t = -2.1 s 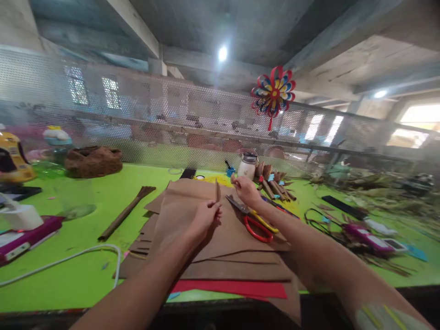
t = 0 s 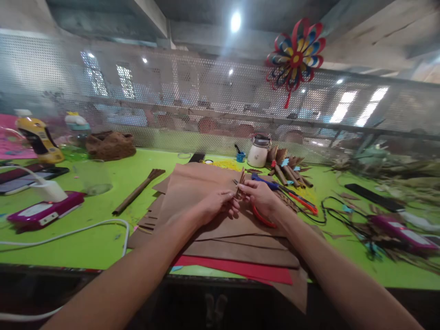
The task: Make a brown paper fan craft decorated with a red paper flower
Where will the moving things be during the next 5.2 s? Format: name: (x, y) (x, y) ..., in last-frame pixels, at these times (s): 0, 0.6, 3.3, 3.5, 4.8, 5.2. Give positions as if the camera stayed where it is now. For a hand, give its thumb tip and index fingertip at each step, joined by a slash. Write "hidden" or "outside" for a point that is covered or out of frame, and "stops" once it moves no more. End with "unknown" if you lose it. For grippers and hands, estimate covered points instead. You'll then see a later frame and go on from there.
long folded brown paper fan with yellow string: (138, 191) (138, 191) (217, 149) (216, 158) stops
blue hot glue gun: (266, 182) (266, 182) (266, 182) (266, 182) (276, 159) (253, 172)
left hand: (239, 194)/(241, 204) (237, 196)/(237, 199) (216, 160)/(215, 161) (217, 172)/(215, 171) (220, 175)/(220, 174) (216, 174)/(221, 176)
right hand: (239, 187)/(240, 193) (239, 187)/(237, 191) (197, 220)/(194, 219) (210, 225)/(207, 220) (273, 163)/(267, 167) (252, 178)/(249, 184)

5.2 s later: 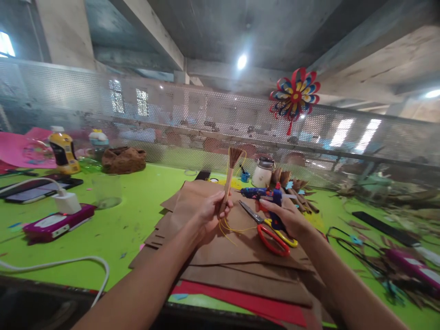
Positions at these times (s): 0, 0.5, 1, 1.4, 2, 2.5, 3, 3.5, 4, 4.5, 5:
long folded brown paper fan with yellow string: (229, 181) (231, 180) (241, 181) (241, 182) (235, 185) (233, 184) (237, 184) (239, 183) (238, 183) (235, 184) (234, 187)
blue hot glue gun: (264, 195) (266, 196) (260, 199) (258, 200) (263, 197) (268, 194) (264, 197) (258, 201) stops
left hand: (226, 194)/(231, 196) (228, 195)/(231, 199) (235, 200)/(235, 206) (234, 203)/(234, 209) (236, 201)/(232, 204) (231, 198)/(234, 203) (235, 199)/(230, 203) (237, 202)/(235, 208) (237, 205)/(231, 204) (235, 206)/(235, 207) (238, 203)/(234, 207)
right hand: (262, 201)/(259, 206) (261, 204)/(258, 209) (256, 209)/(251, 209) (256, 208)/(252, 208) (260, 204)/(257, 209) (262, 201)/(259, 205) (259, 204)/(256, 208) (254, 209)/(252, 213) stops

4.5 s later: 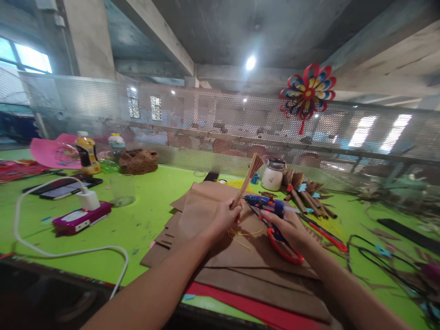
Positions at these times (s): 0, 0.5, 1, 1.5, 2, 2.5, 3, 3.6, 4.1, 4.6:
right hand: (264, 212)/(262, 217) (263, 212)/(263, 217) (265, 210)/(264, 216) (263, 210)/(264, 220) (264, 211)/(264, 220) (263, 209)/(266, 219) (262, 210)/(266, 220) (262, 210)/(267, 223) (262, 211)/(262, 215) (269, 209)/(271, 208)

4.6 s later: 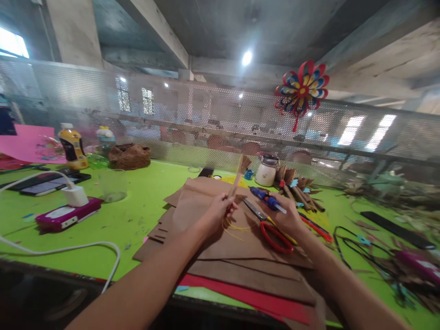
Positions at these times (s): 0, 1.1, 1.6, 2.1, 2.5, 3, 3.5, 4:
long folded brown paper fan with yellow string: (236, 183) (240, 186) (256, 187) (255, 186) (254, 187) (251, 182) (241, 184) (248, 183)
small pleated brown paper piece: hidden (287, 180) (273, 195) (272, 195) (272, 196) (257, 208) (245, 214) (254, 199)
blue hot glue gun: (266, 197) (266, 212) stops
left hand: (236, 199)/(234, 202) (239, 202)/(237, 205) (249, 208)/(248, 209) (246, 209)/(247, 207) (245, 208)/(246, 208) (245, 205)/(245, 206) (241, 200)/(240, 203) (248, 203)/(245, 203)
right hand: (262, 203)/(263, 202) (278, 189)/(272, 192) (260, 195)/(258, 195) (259, 198)/(259, 199) (258, 197)/(258, 199) (259, 201)/(260, 204) (250, 222)/(250, 221) (254, 205)/(252, 211)

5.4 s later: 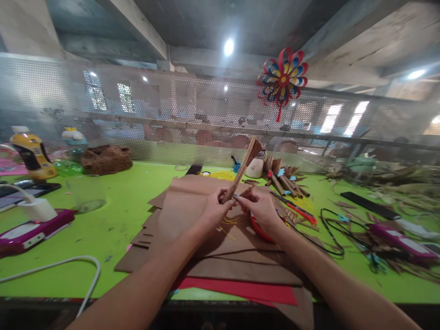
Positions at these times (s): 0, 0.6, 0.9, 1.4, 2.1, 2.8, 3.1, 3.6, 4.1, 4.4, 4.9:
long folded brown paper fan with yellow string: (240, 173) (236, 175) (241, 179) (245, 182) (244, 184) (247, 185) (248, 186) (247, 186) (247, 186) (245, 183) (244, 179)
small pleated brown paper piece: (246, 192) (251, 189) (252, 188) (251, 188) hidden hidden hidden hidden hidden (238, 184) (234, 180)
left hand: (238, 202)/(234, 195) (235, 197)/(233, 195) (235, 197)/(235, 199) (239, 200)/(238, 203) (236, 199)/(235, 207) (239, 200)/(238, 208) (240, 200)/(237, 210) (239, 201)/(237, 211) (238, 201)/(237, 209) (234, 197)/(236, 203) (231, 196)/(234, 203)
right hand: (238, 198)/(240, 203) (243, 197)/(243, 198) (245, 194)/(246, 197) (245, 194)/(246, 197) (249, 190)/(250, 193) (243, 195)/(245, 199) (243, 194)/(246, 201) (242, 195)/(246, 202) (241, 196)/(244, 203) stops

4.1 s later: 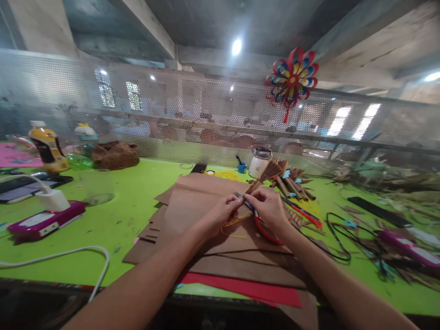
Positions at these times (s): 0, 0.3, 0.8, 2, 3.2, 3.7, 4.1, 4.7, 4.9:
small pleated brown paper piece: hidden (243, 183) (239, 179) (239, 182) (240, 181) (248, 187) (250, 189) stops
left hand: (244, 200)/(242, 208) (239, 196)/(240, 202) (236, 195)/(239, 202) (234, 200)/(239, 206) (235, 197)/(243, 205) (239, 200)/(247, 209) (238, 197)/(249, 208) (252, 207)/(251, 208) (251, 206)/(250, 212)
right hand: (246, 195)/(249, 203) (247, 195)/(246, 202) (248, 194)/(248, 203) (242, 201)/(240, 203) (248, 195)/(243, 198) (258, 185)/(254, 189) (260, 185)/(257, 190) (256, 189)/(255, 195) (257, 188)/(256, 195)

